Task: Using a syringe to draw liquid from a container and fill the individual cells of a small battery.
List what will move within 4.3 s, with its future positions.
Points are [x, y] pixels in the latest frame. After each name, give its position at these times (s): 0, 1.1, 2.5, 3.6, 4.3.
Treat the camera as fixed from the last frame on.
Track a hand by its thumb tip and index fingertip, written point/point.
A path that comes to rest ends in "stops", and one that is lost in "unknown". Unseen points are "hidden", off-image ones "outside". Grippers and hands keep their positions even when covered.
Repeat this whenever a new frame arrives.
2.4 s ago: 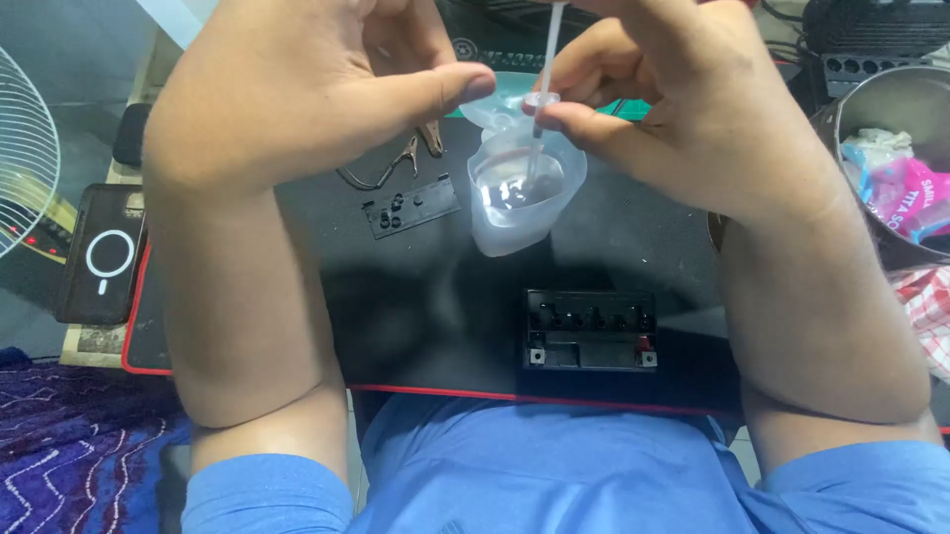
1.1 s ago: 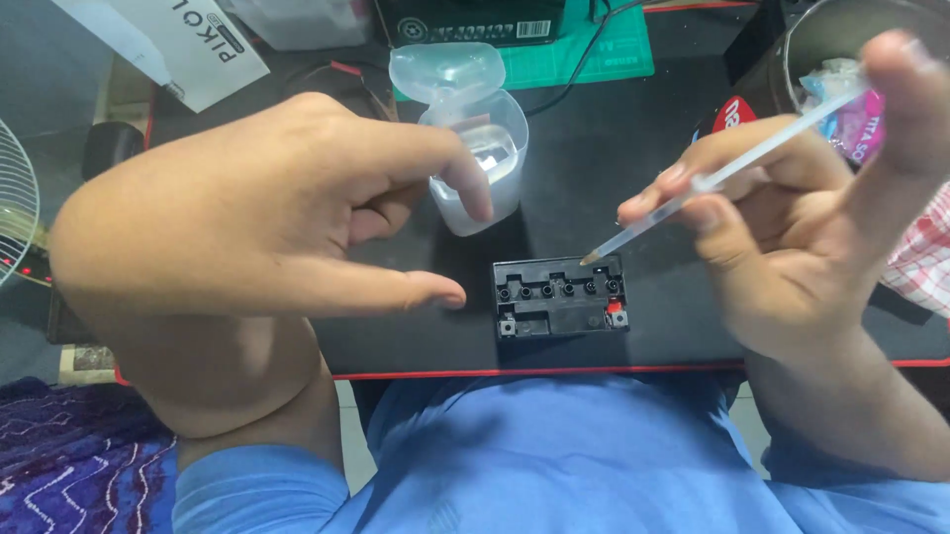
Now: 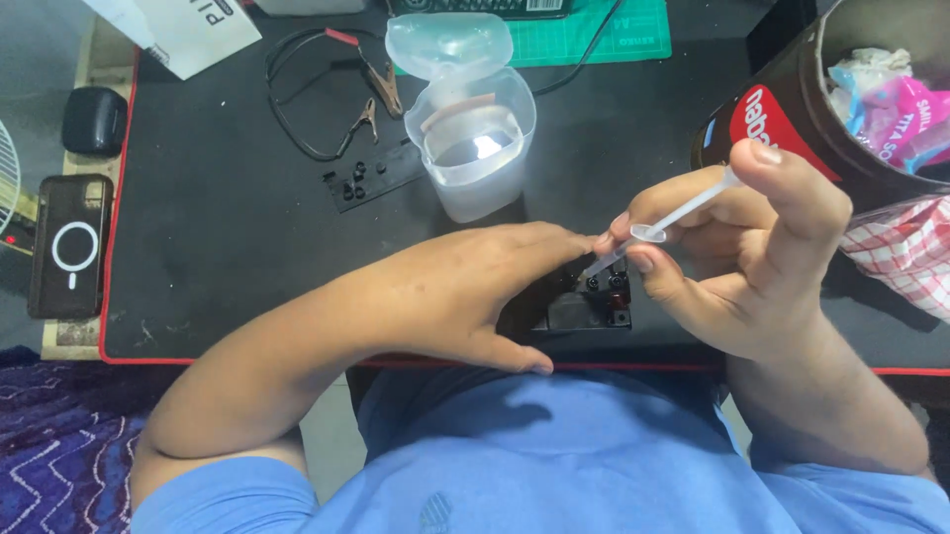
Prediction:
clear plastic syringe: [647, 234] [634, 252] [610, 265] [749, 222] outside
left hand: [545, 374]/[605, 240] [541, 296]/[606, 258] [532, 258]/[603, 249] [545, 286]/[571, 232] [482, 22]/outside
right hand: [639, 257]/[743, 166] [630, 257]/[710, 217] [626, 263]/[645, 248] [803, 217]/[859, 168] unknown

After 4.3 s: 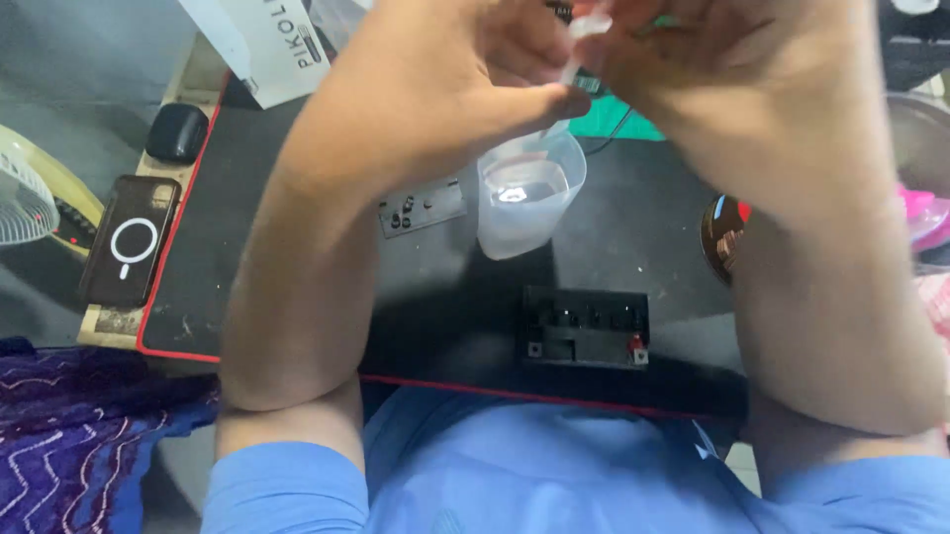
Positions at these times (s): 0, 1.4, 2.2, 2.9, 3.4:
clear plastic syringe: [574, 62] [545, 116] [547, 107] stops
left hand: [577, 93]/[576, 69] [544, 126]/[529, 107] [540, 123]/[528, 115] [531, 121]/[515, 110] [507, 94]/[517, 91]

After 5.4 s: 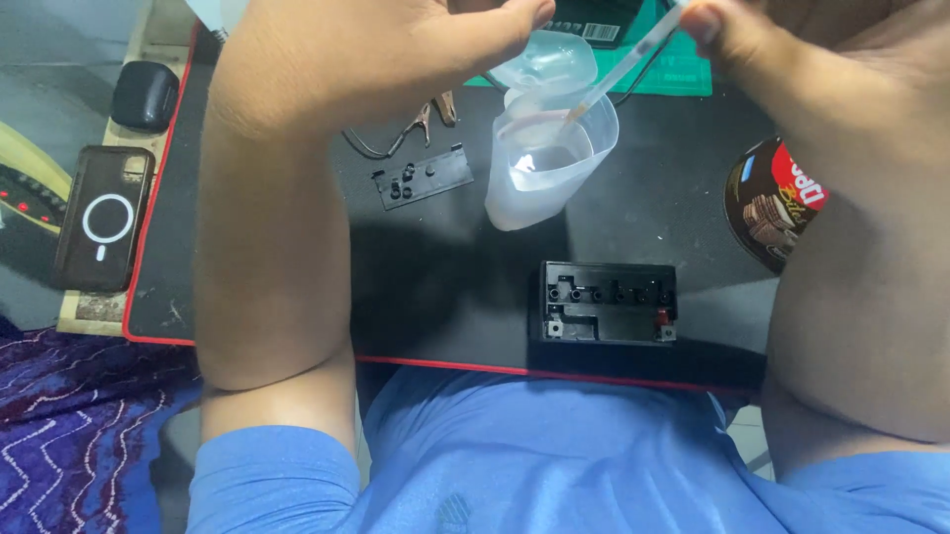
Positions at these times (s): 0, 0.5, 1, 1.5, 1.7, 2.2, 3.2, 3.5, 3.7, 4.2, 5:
clear plastic syringe: hidden [813, 200] [776, 261] [732, 266] [719, 268] [706, 271] [687, 279] [675, 276] [670, 280] [715, 270] [720, 267]
left hand: [534, 2]/[462, 34] [546, 43]/[479, 90] [591, 187]/[673, 166] [583, 297]/[631, 265] [586, 329]/[655, 243] [575, 275]/[639, 259] [600, 259]/[647, 271] [582, 271]/[645, 277] [572, 276]/[646, 274] stops

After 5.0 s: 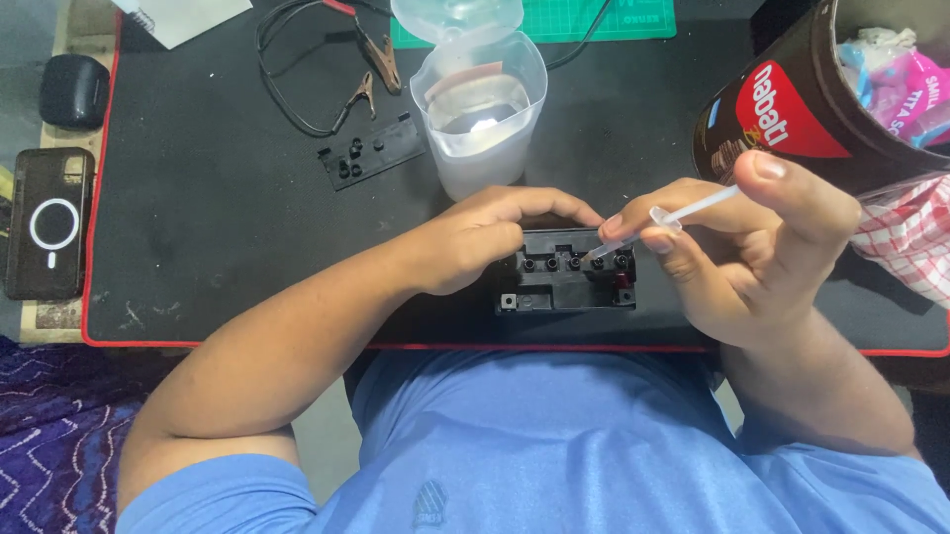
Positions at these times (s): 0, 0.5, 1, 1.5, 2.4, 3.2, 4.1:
clear plastic syringe: [663, 220] [666, 217] [665, 216] [681, 209] [624, 226] [581, 234] [580, 232]
left hand: [515, 244]/[600, 230] [515, 244]/[601, 230] [515, 244]/[601, 230] [518, 241]/[600, 230] [517, 242]/[587, 235] [523, 231]/[583, 244] [526, 228]/[565, 251]
right hand: [654, 231]/[754, 195] [651, 230]/[754, 186] [654, 228]/[749, 190] [667, 217]/[774, 170] [621, 238]/[693, 194] [587, 246]/[617, 194] [587, 244]/[616, 198]

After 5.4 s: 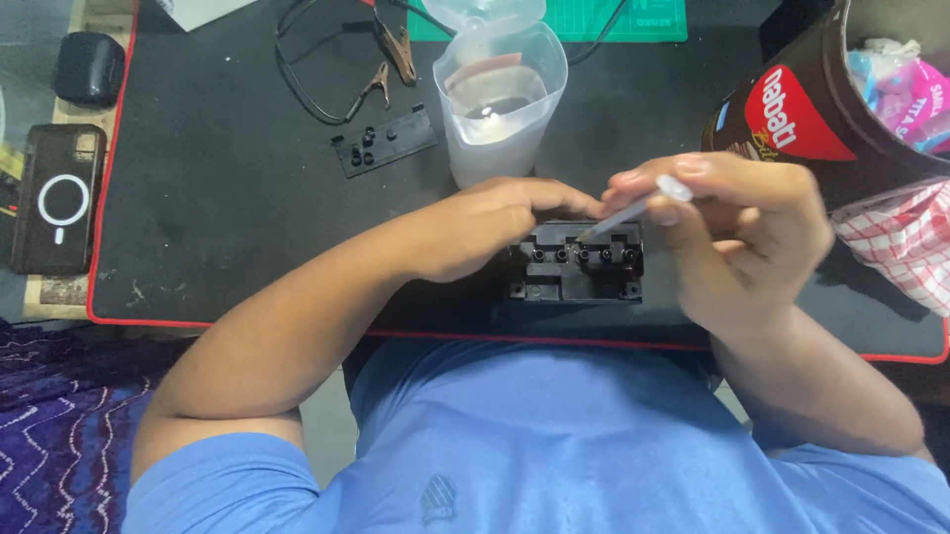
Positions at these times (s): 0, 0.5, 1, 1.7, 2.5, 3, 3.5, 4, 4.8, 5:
clear plastic syringe: [635, 211] [784, 118] outside outside outside outside outside outside outside outside
left hand: [530, 220]/[600, 213] [498, 306]/[480, 216] [560, 6]/outside outside outside [529, 1]/outside [523, 6]/[492, 1] outside [525, 8]/outside [522, 8]/outside
right hand: [667, 201]/[695, 174] [851, 115]/[880, 59] outside outside outside unknown

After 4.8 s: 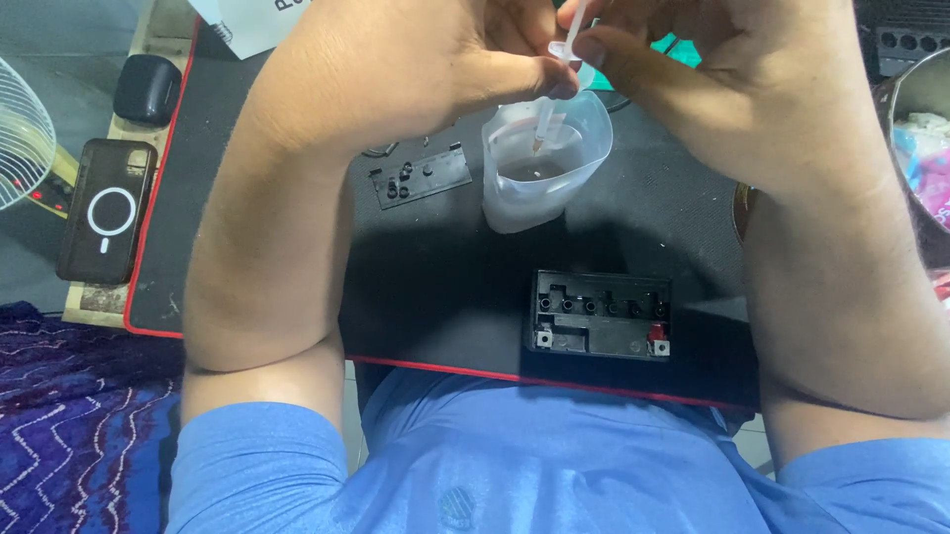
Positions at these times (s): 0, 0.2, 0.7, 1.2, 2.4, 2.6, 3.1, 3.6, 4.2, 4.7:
clear plastic syringe: [563, 59] [560, 58] [562, 55] [569, 54] [708, 259] [704, 262] [689, 279] [687, 286] [688, 291] [674, 296]
left hand: [572, 82]/[548, 70] [569, 81]/[542, 67] [569, 71]/[546, 57] [555, 57]/[537, 71] [485, 339]/[489, 279] [493, 347]/[501, 290] [512, 341]/[507, 294] stops
right hand: [581, 24]/[589, 14] [571, 49]/[593, 15] [569, 60]/[590, 33] [581, 97]/[576, 61] [661, 281]/[844, 200] [655, 279]/[821, 215] [647, 287]/[794, 257] [692, 244]/[717, 268] [674, 286]/[750, 257] [674, 298]/[742, 283]

